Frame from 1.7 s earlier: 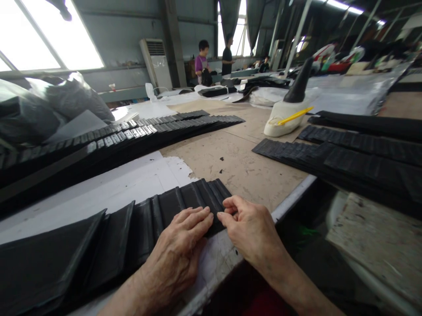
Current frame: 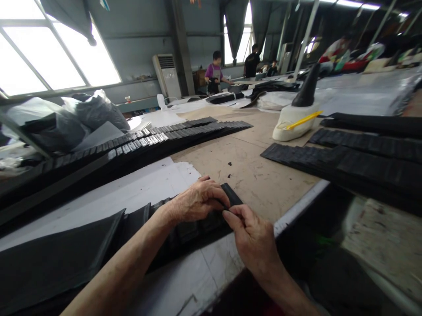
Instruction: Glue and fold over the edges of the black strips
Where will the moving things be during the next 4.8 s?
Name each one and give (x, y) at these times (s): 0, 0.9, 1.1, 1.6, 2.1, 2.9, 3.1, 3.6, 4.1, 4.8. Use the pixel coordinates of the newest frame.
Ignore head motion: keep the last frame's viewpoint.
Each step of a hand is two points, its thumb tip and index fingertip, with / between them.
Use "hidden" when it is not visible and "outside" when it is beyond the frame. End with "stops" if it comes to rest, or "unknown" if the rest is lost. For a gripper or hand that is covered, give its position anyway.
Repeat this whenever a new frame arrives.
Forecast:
stack of black strips: (105, 246) (124, 238) (124, 238) (124, 239) (122, 239) (127, 237) stops
left hand: (224, 207)/(230, 212) (224, 203)/(229, 205) (224, 202)/(229, 206) (224, 210)/(236, 204) (223, 207)/(225, 211) (221, 208)/(223, 212) (218, 205)/(223, 208) (221, 207)/(225, 209) (220, 203)/(230, 204) (222, 205)/(224, 207)
right hand: (230, 210)/(229, 218) (226, 214)/(229, 225) (225, 214)/(229, 224) (226, 214)/(230, 225) (225, 213)/(225, 219) (226, 212)/(224, 216) (224, 209)/(223, 213) (224, 214)/(224, 225) stops

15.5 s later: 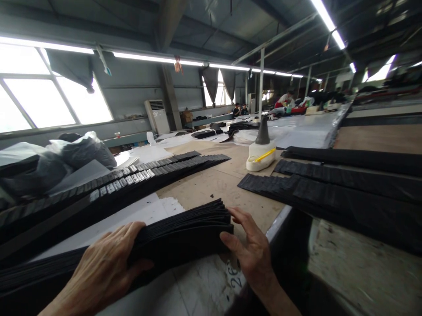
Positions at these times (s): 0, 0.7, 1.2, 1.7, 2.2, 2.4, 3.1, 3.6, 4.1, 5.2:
right hand: (226, 232)/(230, 210) (216, 217)/(217, 210) (218, 216)/(222, 218) (218, 217)/(223, 217) (216, 220)/(215, 220) (216, 220)/(213, 220) unknown

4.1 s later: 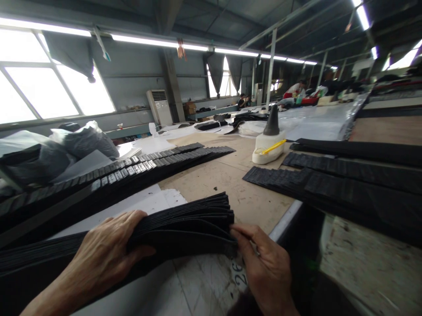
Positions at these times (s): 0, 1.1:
right hand: (237, 233)/(232, 230) (223, 227)/(224, 231)

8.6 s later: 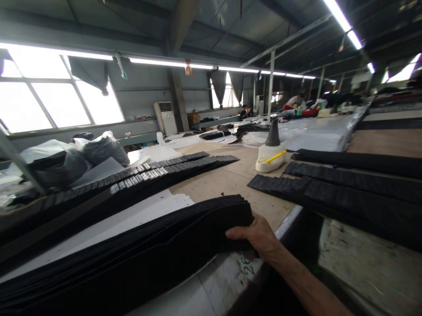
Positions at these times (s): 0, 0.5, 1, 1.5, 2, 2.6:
stack of black strips: (125, 263) (112, 292) outside (140, 291) (183, 260) (202, 248)
right hand: (229, 233)/(228, 215) (210, 237)/(213, 236) (195, 262)/(195, 229) (211, 235)/(210, 226) (219, 243)/(217, 231) (227, 196)/(229, 190)

